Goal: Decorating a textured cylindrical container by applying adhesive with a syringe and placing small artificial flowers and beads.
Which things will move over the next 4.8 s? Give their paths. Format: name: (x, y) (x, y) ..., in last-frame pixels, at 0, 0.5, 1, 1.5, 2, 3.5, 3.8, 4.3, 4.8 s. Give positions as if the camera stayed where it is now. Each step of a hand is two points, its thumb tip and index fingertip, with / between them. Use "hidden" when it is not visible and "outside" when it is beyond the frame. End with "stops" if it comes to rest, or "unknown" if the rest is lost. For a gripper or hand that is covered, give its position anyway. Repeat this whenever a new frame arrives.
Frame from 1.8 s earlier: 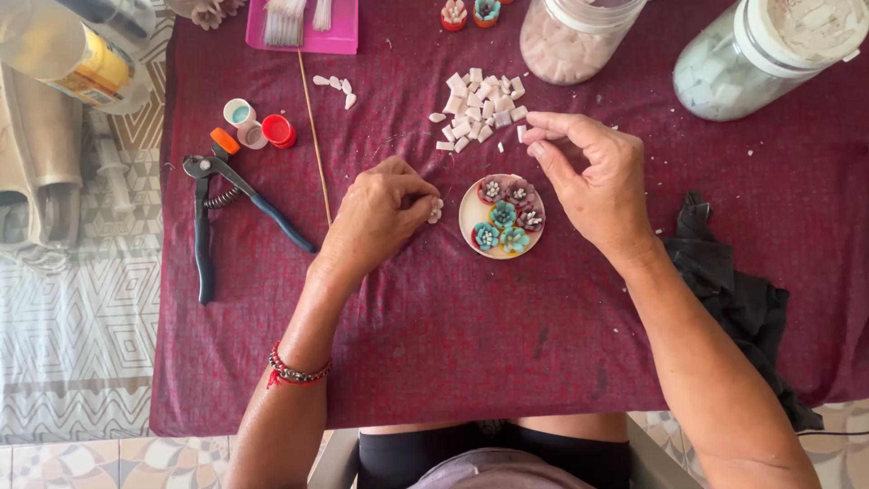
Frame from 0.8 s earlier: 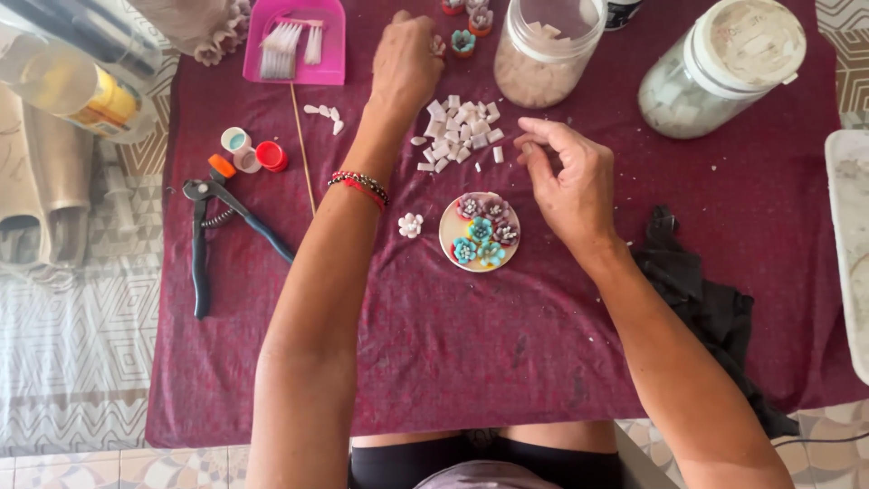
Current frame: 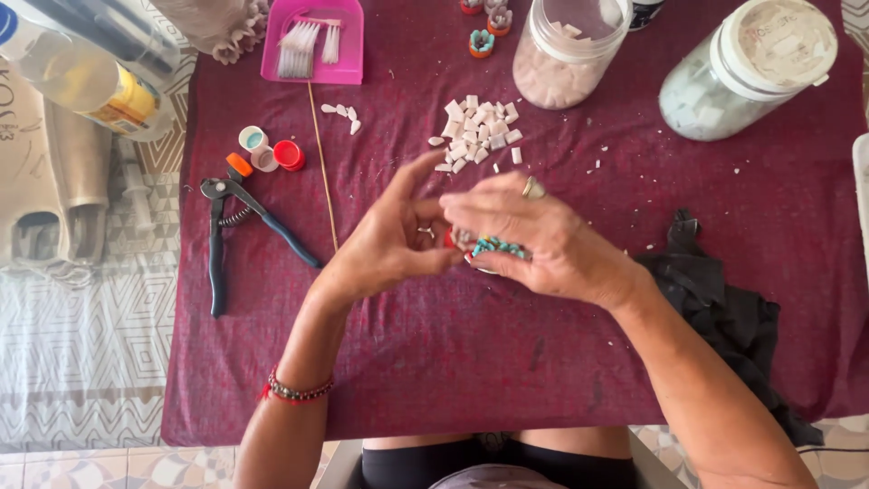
pink flower in red cap: (459, 239) (454, 215) (451, 211) (457, 213) (459, 214) (460, 210) (465, 215) (451, 223) (468, 215)
left hand: (460, 258)/(452, 157) (463, 235)/(470, 193) (460, 228)/(461, 194) (462, 225)/(468, 206) (464, 229)/(464, 203) (468, 224)/(462, 209) (471, 228)/(467, 213) (446, 199)/(463, 207) (467, 227)/(468, 207)
right hand: (469, 262)/(448, 213) (460, 238)/(452, 213) (457, 232)/(451, 207) (455, 238)/(462, 214) (448, 248)/(463, 202) (466, 216)/(469, 212) (470, 218)/(475, 220) (450, 253)/(459, 192) (463, 240)/(467, 202)

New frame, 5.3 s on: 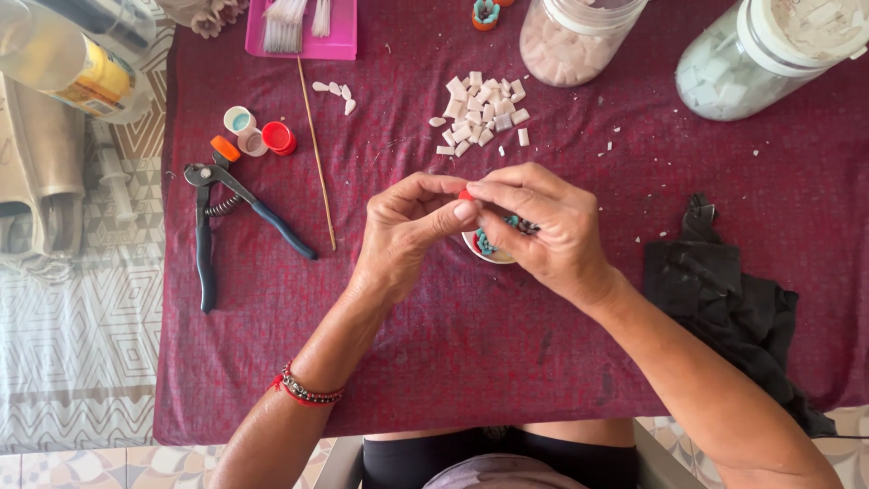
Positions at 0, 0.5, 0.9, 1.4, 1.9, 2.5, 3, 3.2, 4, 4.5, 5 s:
pink flower in red cap: (467, 197) (471, 198) (475, 202) (481, 216) (481, 221) (484, 229) (484, 231) (483, 230) (480, 215) stops
left hand: (470, 208)/(465, 188) (477, 210)/(469, 188) (478, 217)/(469, 187) (492, 231)/(488, 191) (490, 235)/(485, 201) (493, 241)/(486, 211) (495, 244)/(488, 214) (494, 246)/(485, 212) (488, 224)/(480, 215) (482, 224)/(489, 207) (429, 211)/(468, 198)
right hand: (473, 210)/(469, 187) (473, 212)/(480, 195) (474, 215)/(489, 201) (480, 212)/(488, 188) (478, 220)/(489, 203) (479, 227)/(492, 216) (482, 230)/(493, 218) (485, 229)/(495, 214) (539, 148)/(534, 143) (533, 151)/(529, 145) (520, 156)/(518, 148)

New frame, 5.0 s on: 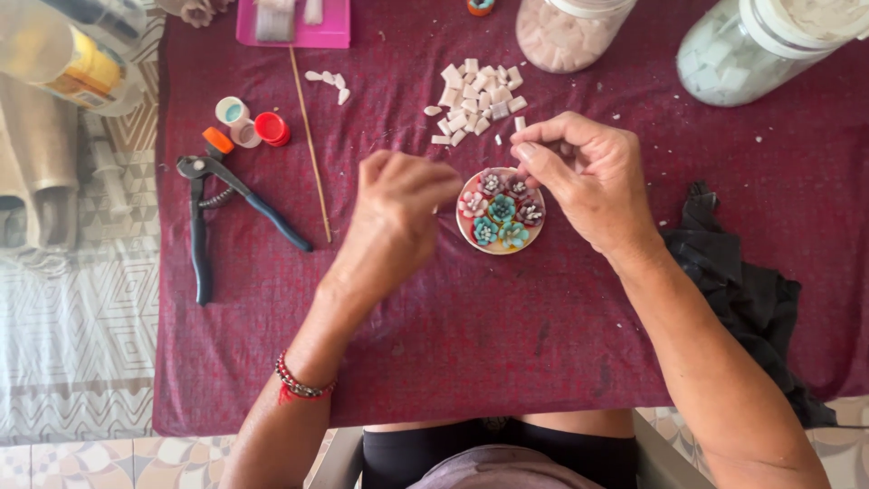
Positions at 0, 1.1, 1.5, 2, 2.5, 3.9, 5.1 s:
purple mosaic flower: (519, 187) hidden hidden (486, 195) (470, 193) (475, 191) (524, 188)
red bottle cap: (519, 192) hidden hidden (472, 199) (453, 191) (465, 200) hidden
left hand: (426, 203)/(465, 190) (450, 203)/(464, 182) (476, 215)/(483, 181) (490, 222)/(479, 160) (464, 216)/(459, 174) (478, 212)/(472, 176) (493, 199)/(499, 177)
right hand: (516, 146)/(515, 139) (491, 174)/(486, 169) (488, 169)/(486, 170) (486, 172)/(479, 173) (465, 240)/(461, 172) (468, 202)/(475, 171) (504, 198)/(508, 172)

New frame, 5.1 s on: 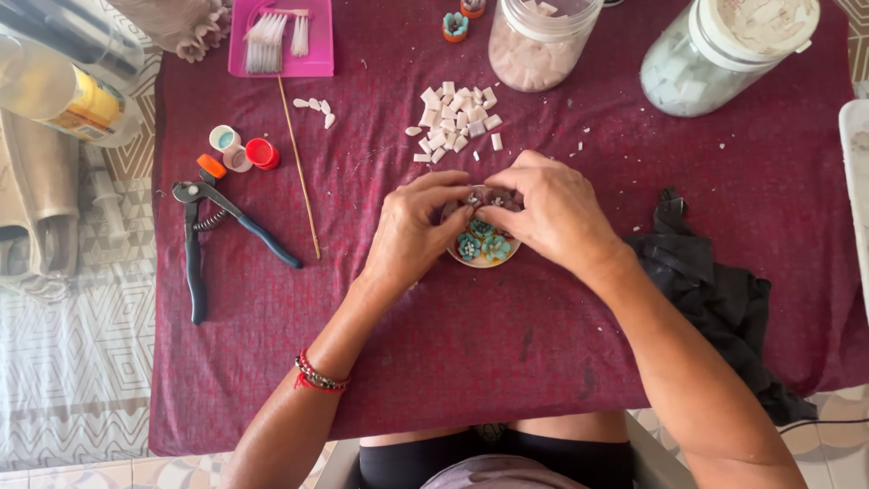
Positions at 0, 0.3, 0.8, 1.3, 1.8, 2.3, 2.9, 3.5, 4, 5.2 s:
purple mosaic flower: (500, 200) (504, 198) (479, 191) (457, 208) (455, 212) (464, 209) (423, 269) (420, 248) stops
red bottle cap: hidden hidden (468, 191) (443, 215) (443, 219) (450, 215) (352, 155) (369, 160) (465, 203) (227, 156)
purple flower with white center: (502, 225) (502, 225) (502, 225) (502, 225) (502, 225) (502, 225) (502, 225) (502, 225) (502, 225) (485, 190)
red bottle cap: hidden hidden hidden hidden hidden hidden hidden hidden (511, 227) (472, 189)
left hand: (471, 211)/(476, 191) (459, 214)/(466, 193) (467, 223)/(461, 176) (453, 223)/(447, 196) (456, 224)/(449, 201) (462, 231)/(452, 197) (376, 164)/(346, 134) (391, 168)/(360, 137) (469, 220)/(469, 189) (446, 180)/(450, 138)
right hand: (482, 210)/(485, 185) (487, 208)/(484, 187) (476, 195)/(473, 173) (448, 224)/(442, 185) (451, 229)/(453, 199) (466, 218)/(471, 194) (424, 274)/(413, 269) (440, 241)/(418, 208) (528, 250)/(496, 206) (482, 200)/(476, 164)

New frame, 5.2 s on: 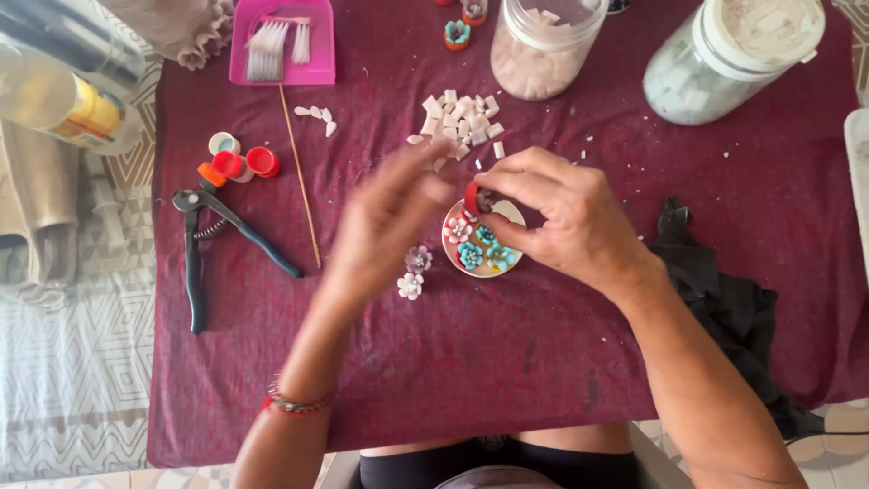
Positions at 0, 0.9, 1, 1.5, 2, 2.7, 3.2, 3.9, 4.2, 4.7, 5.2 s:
purple flower with white center: (485, 200) (475, 202) (474, 205) (480, 204) (443, 270) (434, 281) stops
red bottle cap: (471, 198) (464, 195) (463, 198) (468, 200) (395, 155) (454, 191) (510, 214) (510, 213) (512, 221) (501, 209) (510, 213)
left hand: (446, 190)/(450, 147) (470, 212)/(471, 177) (470, 213)/(473, 181) (476, 215)/(470, 183) (391, 157)/(391, 136) (449, 186)/(454, 163) (513, 204)/(510, 200) (435, 149)/(446, 141) (413, 88)/(423, 68) (411, 3)/outside outside
right hand: (482, 210)/(475, 174) (470, 223)/(477, 192) (471, 227)/(480, 196) (480, 212)/(487, 194) (452, 277)/(446, 263) (511, 163)/(511, 157) (535, 141)/(534, 137) (503, 225)/(488, 199) (502, 244)/(488, 216) (497, 207)/(500, 215) (512, 195)/(514, 191)

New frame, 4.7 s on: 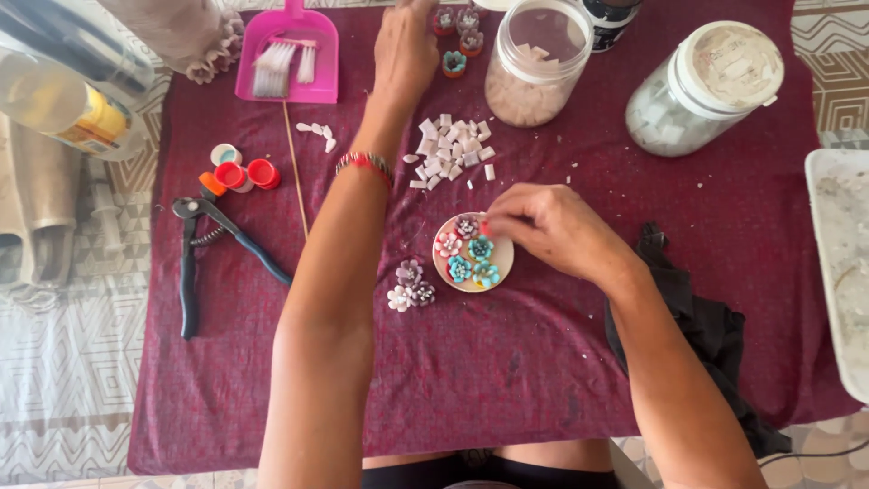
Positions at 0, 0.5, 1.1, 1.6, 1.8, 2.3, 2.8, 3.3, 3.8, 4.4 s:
mauve flower in red cap: (443, 22) (416, 10) (433, 270) (428, 244) (429, 245) (437, 252) (433, 247) (428, 243) (430, 244) (440, 226)
left hand: (410, 33)/(432, 10) (420, 24)/(417, 22) (442, 282)/(433, 223) (440, 256)/(446, 205) (439, 257)/(448, 219) (444, 261)/(455, 228) (429, 245)/(452, 227) (443, 255)/(448, 223) (438, 253)/(445, 225) (447, 241)/(443, 200)
right hand: (484, 226)/(486, 234) (498, 215)/(500, 212) (437, 286)/(420, 244) (438, 260)/(426, 232) (442, 256)/(432, 237) (436, 272)/(442, 242) (436, 283)/(443, 236) (434, 263)/(430, 236) (436, 263)/(433, 236) (456, 235)/(439, 207)

